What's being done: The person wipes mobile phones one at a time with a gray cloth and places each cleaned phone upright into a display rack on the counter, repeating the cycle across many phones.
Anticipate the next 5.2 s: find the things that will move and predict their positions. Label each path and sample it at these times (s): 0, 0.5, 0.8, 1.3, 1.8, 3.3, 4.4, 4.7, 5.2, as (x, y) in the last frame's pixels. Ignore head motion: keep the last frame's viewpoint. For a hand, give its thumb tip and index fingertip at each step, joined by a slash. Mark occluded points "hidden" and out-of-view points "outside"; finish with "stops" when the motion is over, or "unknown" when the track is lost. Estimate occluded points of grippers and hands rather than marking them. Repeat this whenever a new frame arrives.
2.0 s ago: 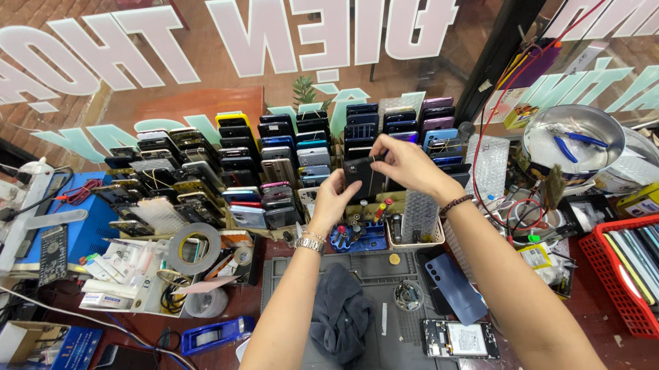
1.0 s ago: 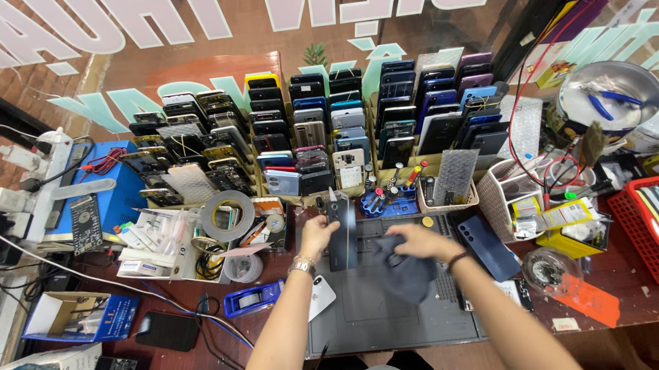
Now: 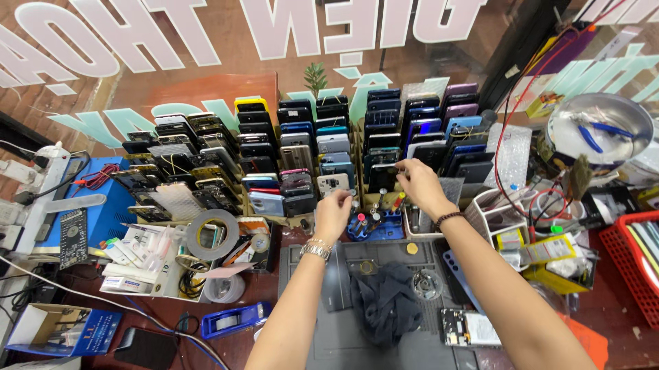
gray-blue glossy phone: (337, 280) hidden hidden hidden hidden (330, 271) (325, 268) stops
black phone with light edge: (384, 177) (374, 181) (370, 181) (366, 185) (363, 173) (309, 279) (291, 284) stops
dark green phone: (383, 156) (383, 156) (383, 156) (373, 165) (373, 153) (295, 252) stops
left hand: (350, 196)/(348, 194) (356, 191)/(349, 178) (353, 189)/(336, 168) (354, 192)/(346, 182) (348, 181)/(344, 171) (306, 255)/(286, 235) (351, 185)/(347, 179) (344, 193)/(342, 190) (349, 191)/(344, 186)
right hand: (399, 176)/(399, 167) (381, 180)/(380, 174) (374, 181)/(374, 176) (370, 190)/(381, 178) (365, 182)/(372, 174) (344, 270)/(343, 265) (381, 189)/(384, 177) (374, 196)/(377, 186) (375, 186)/(381, 170)

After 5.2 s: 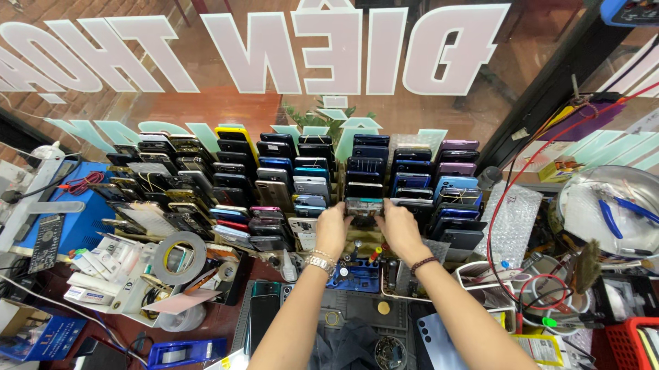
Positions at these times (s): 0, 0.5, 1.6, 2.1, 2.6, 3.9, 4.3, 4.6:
black phone with light edge: (264, 317) hidden (292, 303) (299, 304) (264, 290) (258, 316) stops
phone with exposed internals: (364, 210) (329, 222) (298, 298) (312, 304) (276, 309) hidden hidden hidden
large black phone: hidden hidden (375, 191) (375, 191) (375, 191) (375, 191) (364, 197) (360, 198)
left hand: (349, 218)/(346, 212) (333, 215)/(327, 217) (305, 273)/(281, 267) (313, 281)/(293, 275) (276, 270)/(266, 255) (337, 217)/(331, 203) (355, 193)/(345, 175) (353, 195)/(349, 182)
right hand: (378, 217)/(386, 200) (364, 218)/(363, 203) (343, 263)/(343, 257) (355, 276)/(356, 272) (311, 282)/(319, 276) (394, 189)/(399, 178) (380, 186)/(384, 174) (368, 188)/(370, 182)

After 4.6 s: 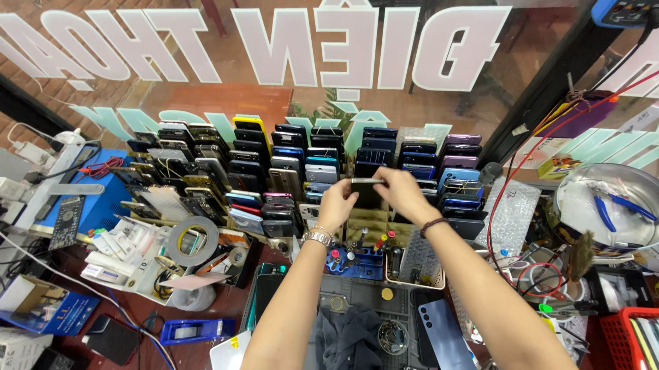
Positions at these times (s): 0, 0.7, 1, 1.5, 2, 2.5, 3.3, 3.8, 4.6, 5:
large black phone: (367, 192) (299, 297) (302, 298) (303, 303) stops
black phone with blue edge: hidden (371, 175) (371, 175) (371, 175) (370, 182) (367, 182) (369, 184) (372, 196) (366, 199) (331, 213)
dark blue patterned phone: (375, 157) (375, 157) (375, 157) (375, 157) (375, 157) (374, 157) (370, 163) (370, 174) (364, 176) (321, 175)
navy phone with three lenses: hidden hidden hidden hidden (377, 148) (377, 148) (377, 152) (376, 159) (379, 152) (370, 187)
left hand: (358, 193)/(355, 180) (302, 276)/(298, 274) (305, 279)/(301, 275) (339, 220)/(324, 222) (361, 185)/(350, 167) (363, 188)/(360, 180) (364, 193)/(356, 189) (365, 202)/(353, 197) (363, 205)/(356, 202) (328, 205)/(330, 194)
right hand: (374, 186)/(375, 180) (318, 212)/(314, 203) (327, 200)/(324, 196) (389, 174)/(391, 167) (381, 179)/(384, 169) (388, 157)/(389, 150) (392, 150)/(392, 142) (384, 165)/(387, 153) (387, 143)/(390, 133) (375, 165)/(386, 155)

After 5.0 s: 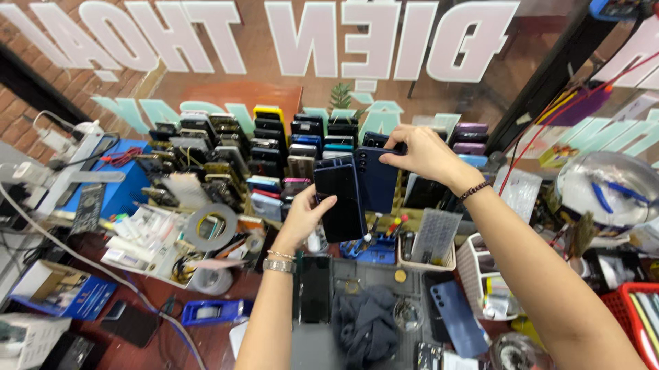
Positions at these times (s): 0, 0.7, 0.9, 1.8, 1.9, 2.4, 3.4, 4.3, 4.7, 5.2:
black phone with blue edge: (341, 203) (299, 282) (304, 284) hidden hidden hidden hidden hidden hidden hidden
dark blue patterned phone: (335, 163) (299, 246) (304, 247) hidden hidden hidden hidden hidden hidden hidden
navy phone with three lenses: (377, 180) (332, 284) (332, 287) (330, 292) (332, 277) (327, 276) (321, 277) (314, 275) stops
black phone with white sticker: hidden hidden hidden hidden hidden hidden (360, 287) hidden hidden (303, 276)
left hand: (336, 198)/(337, 188) (303, 269)/(298, 267) (308, 271)/(304, 269) (331, 286)/(315, 263) (353, 293)/(330, 260) (346, 284)/(331, 252) (342, 284)/(330, 253) (332, 247)/(358, 254) (324, 247)/(353, 256) (300, 261)/(314, 256)
right hand: (382, 159)/(392, 150) (342, 253)/(349, 254) (340, 254)/(345, 256) (339, 255)/(347, 244) (345, 251)/(352, 239) (348, 271)/(349, 266) (363, 272)/(365, 270) (358, 260)/(356, 253) (357, 270)/(361, 257) (363, 261)/(365, 257)

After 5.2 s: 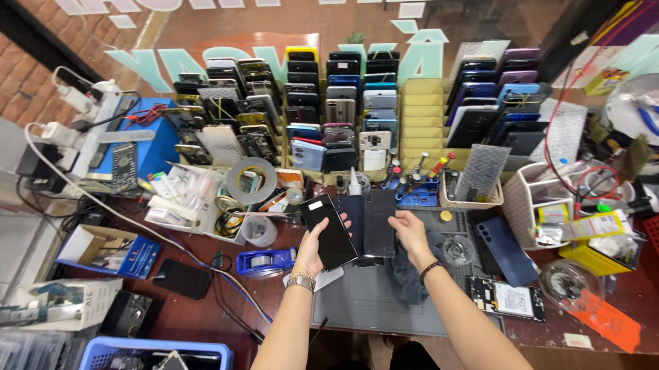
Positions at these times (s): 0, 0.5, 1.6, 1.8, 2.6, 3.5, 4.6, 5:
gray cloth: (414, 269) (409, 274) (411, 197) (407, 202) (420, 239) (410, 194) (407, 258) (407, 258)
black phone with white sticker: (329, 232) (342, 229) (393, 208) (388, 208) (369, 209) (391, 229) (422, 160) (432, 76)
glossy dark phone with vertical camera: (379, 223) hidden (415, 269) stops
left hand: (326, 218)/(339, 213) (340, 225)/(353, 213) (378, 203)/(404, 214) (376, 197)/(397, 203) (355, 180)/(367, 186) (370, 186)/(383, 191) (417, 149)/(417, 145) (390, 117)/(385, 98)
right hand: (387, 215)/(388, 212) (390, 256)/(399, 225) (412, 200)/(412, 180) (404, 205)/(406, 185) (417, 233)/(419, 217) (404, 196)/(417, 180) (427, 134)/(422, 128) (425, 76)/(425, 67)

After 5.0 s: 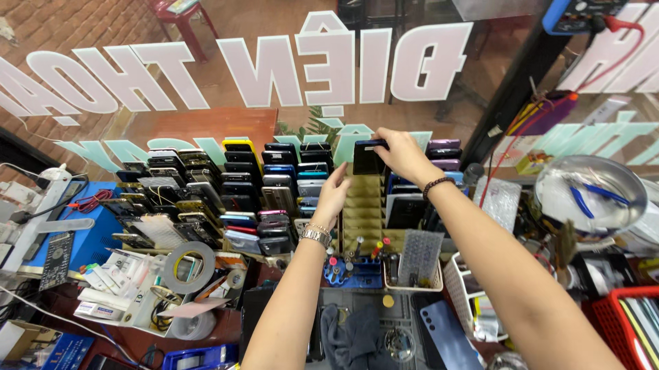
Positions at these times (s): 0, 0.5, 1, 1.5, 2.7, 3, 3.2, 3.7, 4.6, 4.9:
gray cloth: (352, 335) (352, 335) (352, 335) (352, 335) (344, 279) (384, 267) (348, 262) (342, 276) (383, 315) (376, 332)
black phone with white sticker: (370, 157) (358, 169) (353, 161) (371, 155) stops
glossy dark phone with vertical camera: outside outside outside outside (303, 364) (309, 340) outside (313, 333) (315, 340) (319, 326)
left hand: (350, 181)/(346, 162) (345, 187)/(338, 166) (329, 210)/(337, 203) (309, 266)/(296, 265) (336, 262)/(355, 258) (338, 271)/(348, 258) (348, 271)/(356, 256) (328, 258)/(343, 250) (325, 256)/(336, 246) (343, 259)/(345, 247)
right hand: (375, 147)/(375, 138) (362, 161)/(361, 156) (358, 165)/(358, 155) (324, 255)/(329, 250) (353, 282)/(355, 258) (391, 252)/(403, 226) (360, 264)/(358, 239) (343, 292)/(341, 261) (378, 305)/(382, 283) (384, 264)/(381, 259)

